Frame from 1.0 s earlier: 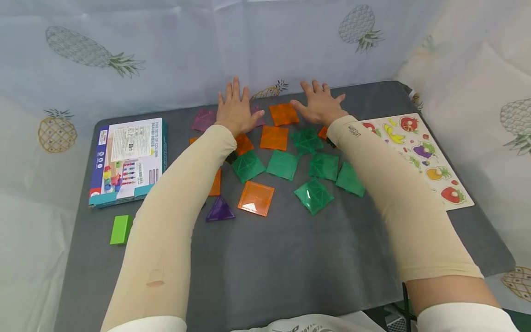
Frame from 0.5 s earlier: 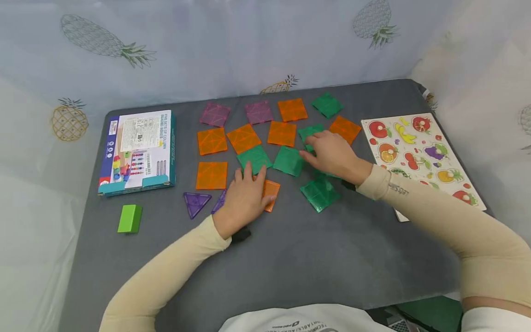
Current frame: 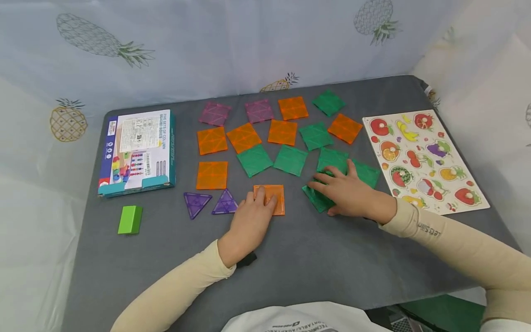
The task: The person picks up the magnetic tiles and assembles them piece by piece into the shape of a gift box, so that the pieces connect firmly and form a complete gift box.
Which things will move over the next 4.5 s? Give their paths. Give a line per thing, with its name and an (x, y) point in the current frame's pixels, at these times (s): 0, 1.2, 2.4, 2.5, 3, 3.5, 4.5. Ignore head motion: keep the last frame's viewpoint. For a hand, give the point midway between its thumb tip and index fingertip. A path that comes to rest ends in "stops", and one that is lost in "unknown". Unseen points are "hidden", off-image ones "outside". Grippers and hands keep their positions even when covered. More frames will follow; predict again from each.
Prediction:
green square magnetic tile: (320, 194) (299, 194) stops
left hand: (271, 205) (276, 204) (265, 178) (261, 169) (259, 162) (258, 162) (258, 154)
right hand: (318, 200) (295, 200) (294, 171) (293, 167) (293, 165) stops

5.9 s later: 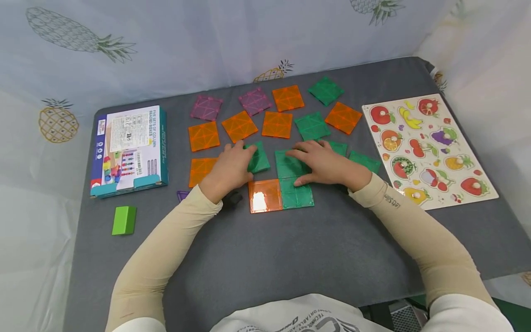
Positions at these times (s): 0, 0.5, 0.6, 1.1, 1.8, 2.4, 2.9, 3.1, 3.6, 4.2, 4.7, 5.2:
green square magnetic tile: (253, 159) (262, 167) stops
purple triangle magnetic tile: (183, 196) (183, 196) (183, 196) (183, 196) (184, 199) (171, 205) hidden hidden hidden hidden (166, 208) (166, 208)
purple triangle magnetic tile: hidden hidden hidden hidden (219, 199) (210, 205) (192, 212) stops
orange square magnetic tile: (204, 172) (204, 172) (204, 172) (204, 172) (204, 172) (204, 172) (204, 172) (205, 172) (212, 171) (233, 171) stops
left hand: (254, 161) (261, 167) (262, 168) (253, 167) (224, 191) (205, 199) (191, 203) (200, 186) (213, 174) (233, 174) (230, 164) (204, 143)

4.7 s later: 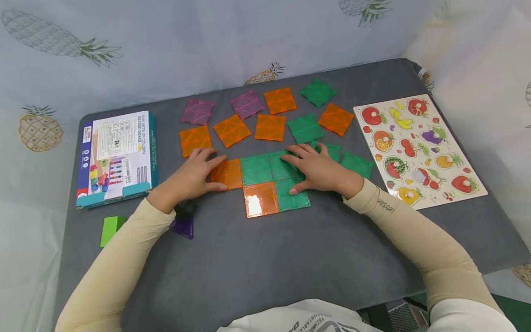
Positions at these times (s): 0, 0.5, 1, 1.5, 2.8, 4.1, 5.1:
orange square magnetic tile: (196, 140) (198, 141) (201, 154) (224, 190) (229, 206) stops
green square magnetic tile: (328, 153) (328, 153) (328, 153) (328, 153) (328, 153) (322, 157) (313, 158)
left hand: (223, 168) (196, 148) (198, 161) (222, 202) (228, 213) (232, 211) (232, 211)
right hand: (286, 175) (285, 174) (284, 173) (284, 173) (285, 173) (317, 159) (306, 161)

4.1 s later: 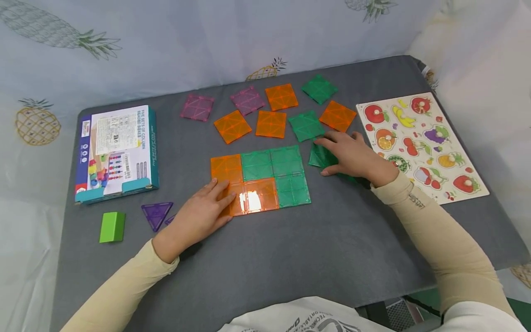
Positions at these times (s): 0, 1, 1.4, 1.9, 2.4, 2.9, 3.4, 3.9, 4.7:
green square magnetic tile: hidden hidden (356, 165) (355, 171) (330, 185) (323, 182) stops
orange square magnetic tile: (232, 126) (232, 126) (232, 126) (232, 126) (232, 126) (232, 126) (232, 126) (235, 126) (237, 154)
right hand: (320, 157) (308, 159) (337, 165) (350, 172) (323, 189) (316, 186) stops

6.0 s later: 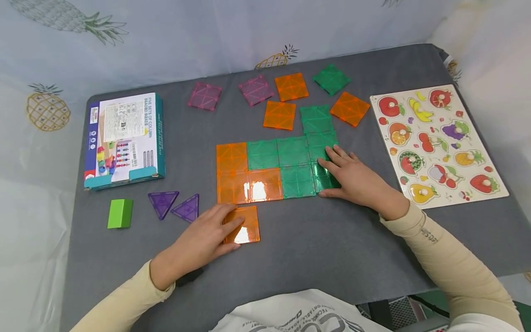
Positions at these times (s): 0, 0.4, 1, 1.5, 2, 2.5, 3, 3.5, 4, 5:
orange square magnetic tile: (241, 225) (256, 226) (273, 217) stops
orange square magnetic tile: (349, 109) (349, 109) (349, 109) (348, 107) (348, 116) (317, 201) (305, 214) stops
orange square magnetic tile: (280, 115) (280, 115) (280, 115) (280, 115) (280, 115) (280, 115) (280, 115) (280, 115) (282, 116) (262, 121)
left hand: (242, 236) (255, 236) (273, 228) (274, 226) (273, 226) (273, 225) (272, 226) (272, 221) (283, 119) (263, 124)

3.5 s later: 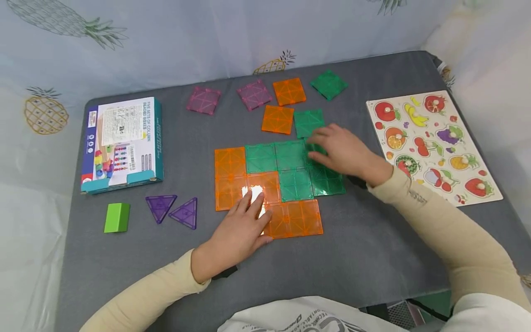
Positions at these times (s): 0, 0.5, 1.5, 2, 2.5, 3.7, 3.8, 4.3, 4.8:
orange square magnetic tile: (278, 119) (280, 120) (260, 125) (260, 131) stops
green square magnetic tile: (309, 123) (310, 124) (316, 124) (315, 122) (312, 121) (288, 127) stops
left hand: (270, 225) (281, 122) (261, 128) (259, 132) (260, 129) (226, 107) (212, 100) (209, 105) (208, 109)
right hand: (308, 154) (303, 123) (309, 125) (308, 124) (307, 109) (298, 120) (303, 120) (305, 134) (305, 130)

